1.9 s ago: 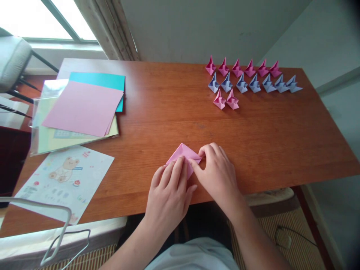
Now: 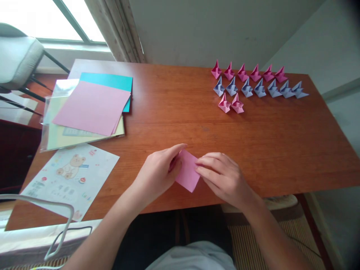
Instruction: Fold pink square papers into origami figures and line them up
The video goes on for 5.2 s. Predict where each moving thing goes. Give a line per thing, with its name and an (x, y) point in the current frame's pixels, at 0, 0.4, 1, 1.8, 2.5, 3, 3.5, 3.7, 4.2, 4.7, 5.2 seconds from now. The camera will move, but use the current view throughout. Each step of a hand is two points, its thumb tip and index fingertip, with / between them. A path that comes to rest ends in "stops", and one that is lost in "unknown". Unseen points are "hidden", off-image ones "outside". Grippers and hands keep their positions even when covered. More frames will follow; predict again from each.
folded pink paper: (187, 171) (187, 167) (186, 160) (186, 158) (185, 156) (185, 157) (187, 158) stops
left hand: (179, 158)/(187, 147) (172, 174)/(186, 165) (178, 164)/(183, 155) (188, 187)/(191, 163) (199, 187)/(193, 161) (199, 188)/(193, 161) (200, 189)/(193, 161) (207, 194)/(196, 162) (208, 195)/(197, 164) (210, 198)/(197, 164) (210, 198)/(197, 163)
right hand: (204, 173)/(194, 173) (200, 173)/(191, 170) (196, 160)/(192, 160) (195, 158)/(198, 164) (192, 153)/(189, 153) (191, 152)/(187, 152) (189, 150)/(187, 152) (189, 148)/(187, 152) (189, 150)/(187, 152) (188, 150)/(189, 153) (187, 149)/(186, 153)

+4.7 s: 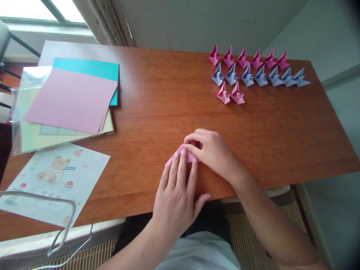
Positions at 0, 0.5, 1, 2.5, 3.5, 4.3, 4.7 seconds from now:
left hand: (210, 194)/(196, 160) (210, 194)/(196, 159) (209, 193)/(196, 160) (202, 185)/(190, 157) unknown
right hand: (185, 146)/(186, 149) (184, 145)/(183, 149) (184, 145)/(183, 148) (184, 145)/(183, 148) (185, 144)/(183, 148) (198, 150)/(195, 153) (196, 159)/(195, 163)

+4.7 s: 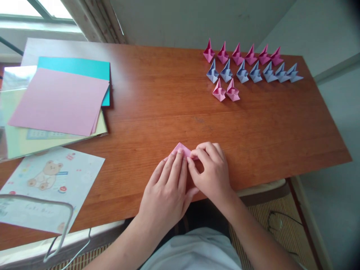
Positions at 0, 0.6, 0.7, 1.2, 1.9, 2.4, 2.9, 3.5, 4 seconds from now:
folded pink paper: (180, 153) (180, 154) (180, 153) (180, 155) (185, 156) (186, 156) (187, 157) stops
left hand: (197, 187)/(187, 158) (200, 194)/(190, 160) (200, 194)/(189, 160) (174, 194)/(165, 164) (191, 182)/(185, 158) (189, 181)/(186, 156) (190, 179)/(187, 155) (190, 170)/(187, 147) (185, 168)/(186, 148)
right hand: (193, 158)/(192, 162) (196, 156)/(195, 160) (195, 156)/(194, 161) (195, 156)/(193, 159) (195, 156)/(197, 159) (201, 156)/(202, 159) (194, 157)/(200, 162) (194, 157)/(200, 162) (202, 158)/(202, 157)

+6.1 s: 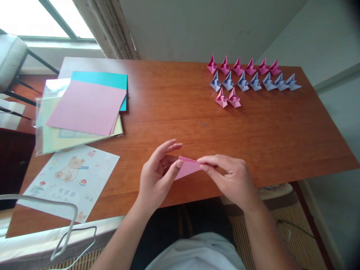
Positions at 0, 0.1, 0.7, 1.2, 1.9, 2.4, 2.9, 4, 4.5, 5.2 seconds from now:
folded pink paper: (186, 167) (185, 170) (189, 168) (190, 160) (198, 157) (202, 162) (196, 168) (194, 169) (199, 170) (201, 168)
left hand: (183, 162)/(177, 143) (183, 162)/(179, 146) (188, 158)/(184, 157) (184, 153)/(181, 150) (193, 162)/(192, 150) (201, 176)/(201, 154) (187, 172)/(196, 155) (198, 173)/(192, 157) (198, 171)/(197, 174) (210, 181)/(203, 179)
right hand: (201, 166)/(197, 164) (201, 166)/(196, 164) (207, 160)/(205, 151) (196, 169)/(191, 161) (205, 164)/(198, 158) (205, 165)/(195, 153) (200, 166)/(196, 158) (200, 164)/(196, 161) (202, 163)/(199, 165) (201, 158)/(200, 163)

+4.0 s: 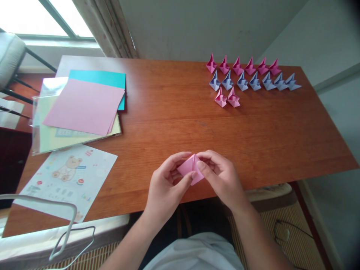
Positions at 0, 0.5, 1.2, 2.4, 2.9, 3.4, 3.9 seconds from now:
folded pink paper: (192, 169) (197, 170) (199, 168) (194, 180) (194, 166) (198, 170) (196, 172)
left hand: (197, 173)/(190, 157) (197, 171)/(196, 174) (208, 181)/(202, 179) (193, 170)/(192, 174) (201, 176)/(196, 176) (206, 180)/(202, 182) (196, 167)/(194, 182)
right hand: (198, 163)/(194, 161) (200, 163)/(197, 165) (200, 158)/(199, 163) (195, 170)/(196, 177) (201, 161)/(202, 167) (200, 156)/(201, 168) (196, 158)/(197, 167)

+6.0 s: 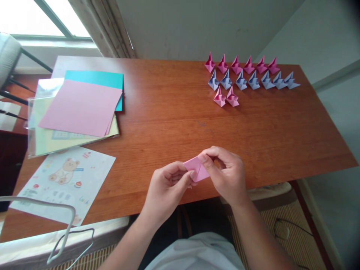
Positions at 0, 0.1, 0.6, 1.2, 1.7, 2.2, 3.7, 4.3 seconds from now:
folded pink paper: (197, 169) (197, 169) (197, 168) (188, 164) stops
left hand: (199, 172)/(195, 180) (199, 173)/(195, 180) (201, 177)/(197, 177) (191, 167)/(191, 171) (177, 163)/(179, 162) (178, 163)/(182, 157) (181, 173)/(188, 168) (180, 173)/(189, 168)
right hand: (200, 157)/(201, 164) (200, 157)/(200, 164) (198, 156)/(198, 162) (196, 157)/(196, 162) (192, 160)/(191, 164) (195, 158)/(192, 162) (199, 172)/(190, 164) (197, 171)/(192, 167)

